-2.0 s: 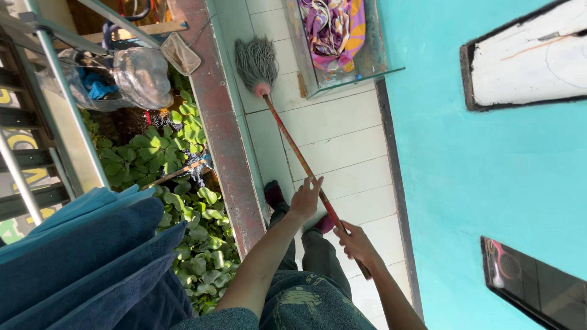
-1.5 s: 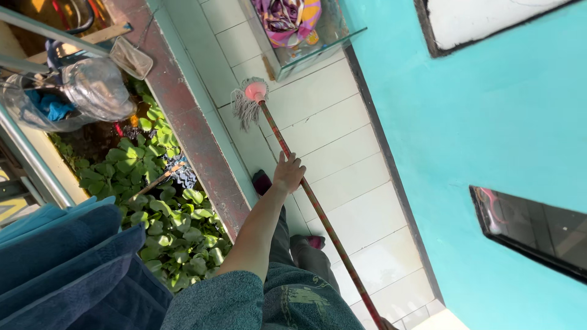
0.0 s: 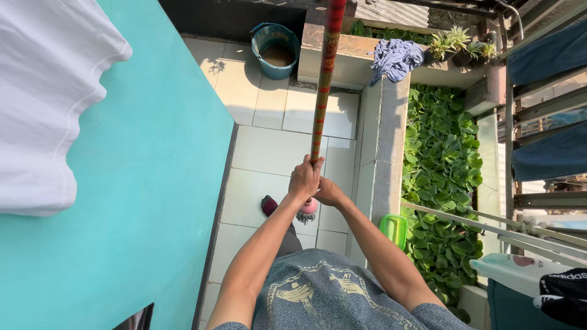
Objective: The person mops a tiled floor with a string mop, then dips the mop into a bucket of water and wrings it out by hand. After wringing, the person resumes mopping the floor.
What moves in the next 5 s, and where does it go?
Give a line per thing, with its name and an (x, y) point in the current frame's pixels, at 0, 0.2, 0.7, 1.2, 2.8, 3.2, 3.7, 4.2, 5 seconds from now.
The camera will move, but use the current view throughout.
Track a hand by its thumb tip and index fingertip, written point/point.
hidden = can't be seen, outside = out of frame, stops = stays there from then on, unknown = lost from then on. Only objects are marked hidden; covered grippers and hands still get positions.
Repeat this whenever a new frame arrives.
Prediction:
string mop with pink cap and red patterned handle: (309, 207) (304, 170) (285, 79) (270, 9) (276, 68) (275, 52) (273, 28) stops
left hand: (321, 159)/(314, 164) (318, 113)/(311, 121) (304, 13)/(299, 24) (272, 15)/(262, 12) (257, 59)/(250, 54) (271, 60)/(263, 43) (282, 41)/(270, 24) (277, 41)/(267, 29) (280, 38)/(271, 26)
right hand: (307, 194)/(311, 184) (297, 156)/(302, 147) (290, 78)/(291, 76) outside (277, 55)/(275, 56) (272, 35)/(273, 36) unknown

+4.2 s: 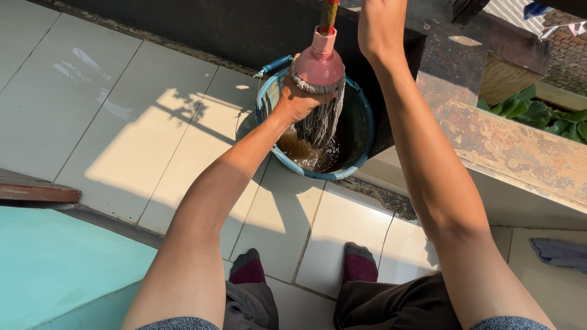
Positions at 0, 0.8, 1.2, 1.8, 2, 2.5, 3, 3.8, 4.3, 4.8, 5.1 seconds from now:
string mop with pink cap and red patterned handle: (319, 67) (322, 59) (321, 62) (334, 61) (327, 55) (324, 52) (323, 52) (325, 43) (326, 29) (317, 22) (324, 34)
left hand: (334, 97)/(313, 59) (345, 95)/(326, 54) (344, 98)/(340, 66) (348, 92)/(338, 63) (345, 84)/(337, 60) (344, 71)/(312, 42) (342, 65)/(313, 46) (352, 87)/(329, 53) (344, 76)/(343, 70) (339, 65)/(335, 49) (342, 65)/(332, 66)

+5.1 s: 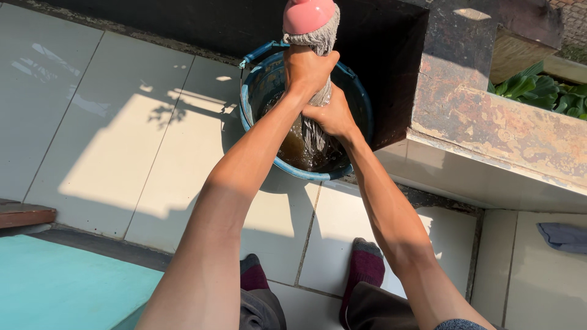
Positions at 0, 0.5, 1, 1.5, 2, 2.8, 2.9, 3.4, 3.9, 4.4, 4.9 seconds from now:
string mop with pink cap and red patterned handle: (309, 17) (298, 24) (301, 37) (279, 45) (261, 52) (256, 29) (254, 23) (258, 30) (255, 35) stops
left hand: (332, 53)/(322, 55) (325, 50)/(317, 54) (339, 65)/(329, 59) (327, 66)/(322, 64) (312, 57)/(315, 60) (327, 58)/(333, 56) (325, 49)/(334, 47) (324, 47)/(322, 57) (318, 48)/(313, 60) (321, 59)/(323, 64) (322, 49)/(310, 52)
right hand: (302, 107)/(305, 83) (304, 99)/(323, 82) (306, 106)/(325, 90) (301, 109)/(320, 92) (300, 107)/(322, 88) (311, 100)/(317, 65) (337, 84)/(317, 68) (302, 109)/(305, 89) (298, 97)/(321, 84) (307, 108)/(307, 71) (303, 115)/(309, 111)

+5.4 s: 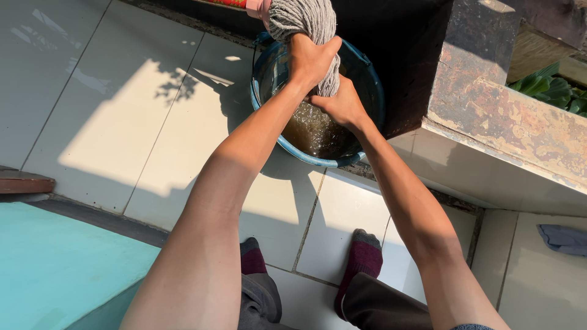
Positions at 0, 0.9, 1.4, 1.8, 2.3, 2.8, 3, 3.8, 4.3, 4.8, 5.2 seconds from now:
string mop with pink cap and red patterned handle: (268, 11) outside (270, 16) (280, 34) (272, 44) (288, 34) (285, 11) hidden hidden hidden hidden
left hand: (337, 38)/(324, 52) outside (325, 19)/(325, 27) (326, 43)/(322, 52) (319, 52)/(310, 61) (341, 50)/(327, 48) (339, 37)/(322, 39) (122, 12)/outside unknown
right hand: (310, 97)/(316, 77) (340, 58)/(311, 48) (319, 94)/(315, 78) (320, 102)/(341, 80) (317, 114)/(335, 84) (231, 4)/outside outside unknown

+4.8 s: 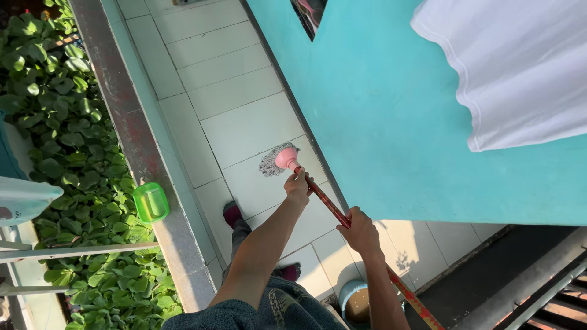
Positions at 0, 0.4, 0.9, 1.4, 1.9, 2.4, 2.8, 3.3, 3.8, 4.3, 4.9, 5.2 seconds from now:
string mop with pink cap and red patterned handle: (287, 159) (230, 115) (187, 65) outside outside outside outside outside outside outside outside outside
left hand: (303, 171)/(306, 173) (260, 148)/(268, 149) (222, 96)/(226, 102) (200, 32)/(201, 36) outside (171, 9)/(174, 11) (166, 1)/(170, 5) outside outside outside/(139, 9) outside outside/(157, 13)
right hand: (336, 226)/(351, 215) (270, 156)/(267, 169) (231, 117)/(239, 113) (202, 31)/(215, 28) outside outside outside outside outside (131, 6)/(139, 7) outside outside

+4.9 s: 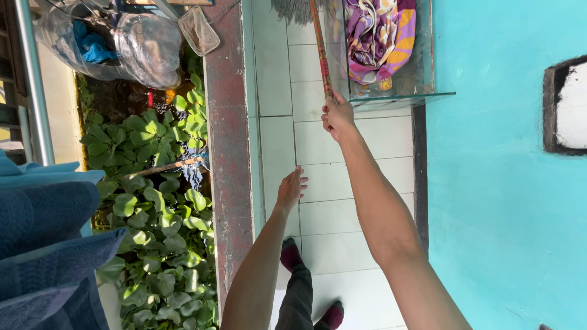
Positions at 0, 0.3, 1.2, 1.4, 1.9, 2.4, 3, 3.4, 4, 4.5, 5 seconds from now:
string mop with pink cap and red patterned handle: (310, 5) (316, 24) (334, 145) (353, 153) (425, 167) (453, 167) (417, 229) (316, 207) (274, 216) (314, 320) (349, 316)
left hand: (298, 168)/(302, 172) (315, 193)/(315, 197) (371, 245)/(357, 234) (391, 254)/(377, 245) (445, 298)/(425, 273) (437, 296)/(431, 290) outside (384, 321)/outside (346, 312)/(339, 302) outside outside
right hand: (328, 101)/(330, 94) (330, 198)/(333, 186) (391, 289)/(388, 268) (412, 297)/(407, 275) (450, 317)/(444, 299) (452, 293)/(444, 279) outside outside outside outside outside

